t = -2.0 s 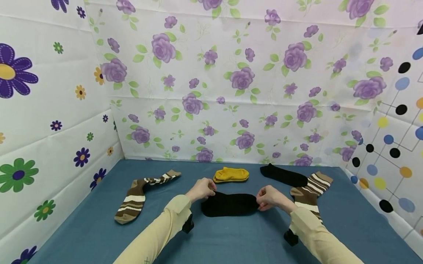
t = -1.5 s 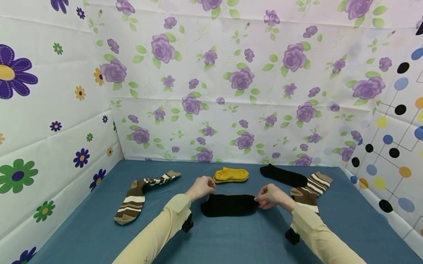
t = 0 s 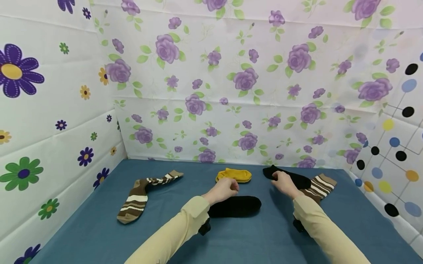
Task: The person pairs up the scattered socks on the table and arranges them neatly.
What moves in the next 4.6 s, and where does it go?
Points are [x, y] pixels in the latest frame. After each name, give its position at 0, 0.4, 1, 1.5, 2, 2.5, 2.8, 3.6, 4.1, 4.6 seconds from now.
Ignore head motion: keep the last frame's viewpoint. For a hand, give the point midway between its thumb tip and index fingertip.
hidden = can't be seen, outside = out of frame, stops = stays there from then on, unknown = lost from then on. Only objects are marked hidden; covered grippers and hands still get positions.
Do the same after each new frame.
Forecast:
black ankle sock: [291, 177] [289, 177] [288, 177] [280, 180] [280, 180] [278, 182] [273, 186] stops
left hand: [235, 191] [240, 191] [240, 193] [245, 194] [252, 188] [254, 190] [250, 190] [249, 190] [248, 190] [254, 189]
right hand: [268, 177] [268, 178] [268, 180] [266, 186] [268, 185] [266, 188] [271, 181] [284, 179] stops

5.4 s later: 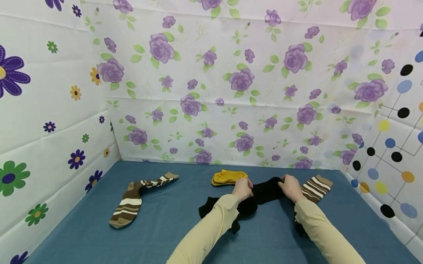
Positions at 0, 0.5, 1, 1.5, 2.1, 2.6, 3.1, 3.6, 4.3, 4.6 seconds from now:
black ankle sock: [268, 190] [270, 189] [269, 186] [265, 183] [260, 182] [255, 181] [250, 182] [243, 186] [235, 193] [231, 198]
left hand: [249, 190] [251, 188] [249, 185] [244, 183] [239, 181] [232, 181] [226, 180] [219, 183] [211, 187] [206, 191]
right hand: [276, 180] [278, 178] [278, 175] [274, 173] [270, 171] [266, 170] [263, 172] [256, 175] [249, 181] [246, 186]

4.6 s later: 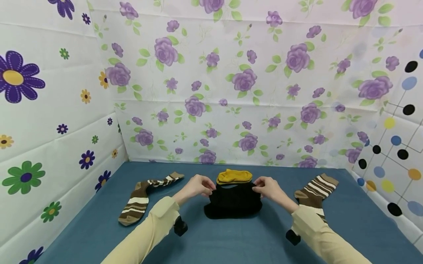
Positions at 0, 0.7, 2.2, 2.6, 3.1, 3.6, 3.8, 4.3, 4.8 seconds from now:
black ankle sock: [236, 197] [233, 205] [232, 207] [233, 207] [233, 206] [234, 202] [235, 199] [236, 195] [236, 194]
left hand: [211, 189] [209, 200] [221, 203] [222, 211] [222, 210] [224, 207] [225, 206] [226, 201] [226, 201]
right hand: [250, 185] [249, 194] [240, 197] [240, 203] [241, 207] [242, 204] [243, 201] [244, 197] [243, 195]

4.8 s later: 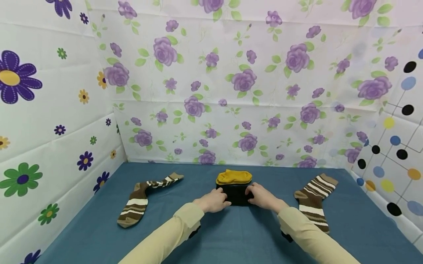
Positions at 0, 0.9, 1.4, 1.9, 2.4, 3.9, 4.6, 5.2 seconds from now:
brown and white striped sock: [310, 199] [310, 199] [310, 199] [310, 199] [307, 203] [302, 203] [296, 203] [292, 203]
left hand: [226, 201] [233, 204] [239, 208] [241, 211] [248, 213] [295, 235] [282, 214] [279, 207]
right hand: [243, 196] [260, 189] [276, 190] [295, 193] [296, 196] [299, 193] [293, 193] [289, 210]

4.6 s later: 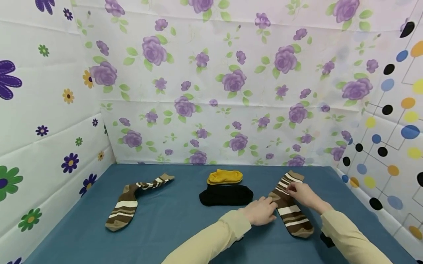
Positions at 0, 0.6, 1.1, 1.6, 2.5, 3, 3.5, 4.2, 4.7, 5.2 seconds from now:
brown and white striped sock: [285, 201] [281, 200] [283, 203] [283, 204] [282, 203] [284, 204] [293, 212] [289, 215] [289, 216] [294, 220]
left hand: [272, 212] [269, 205] [269, 207] [268, 205] [262, 198] [266, 203] [279, 223] [271, 200] [273, 205] [270, 204]
right hand: [282, 191] [279, 208] [285, 207] [291, 203] [305, 212] [308, 207] [306, 200] stops

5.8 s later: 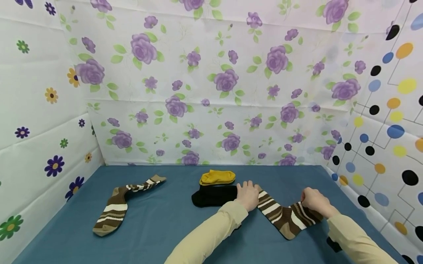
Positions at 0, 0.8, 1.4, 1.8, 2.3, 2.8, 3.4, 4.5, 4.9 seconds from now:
brown and white striped sock: [286, 219] [285, 219] [286, 219] [286, 220] [286, 220] [286, 220] [284, 220] [273, 211] [266, 207]
left hand: [254, 190] [255, 190] [256, 192] [259, 191] [259, 190] [256, 189] [253, 190] [234, 184] [222, 181]
right hand: [298, 200] [300, 201] [308, 205] stops

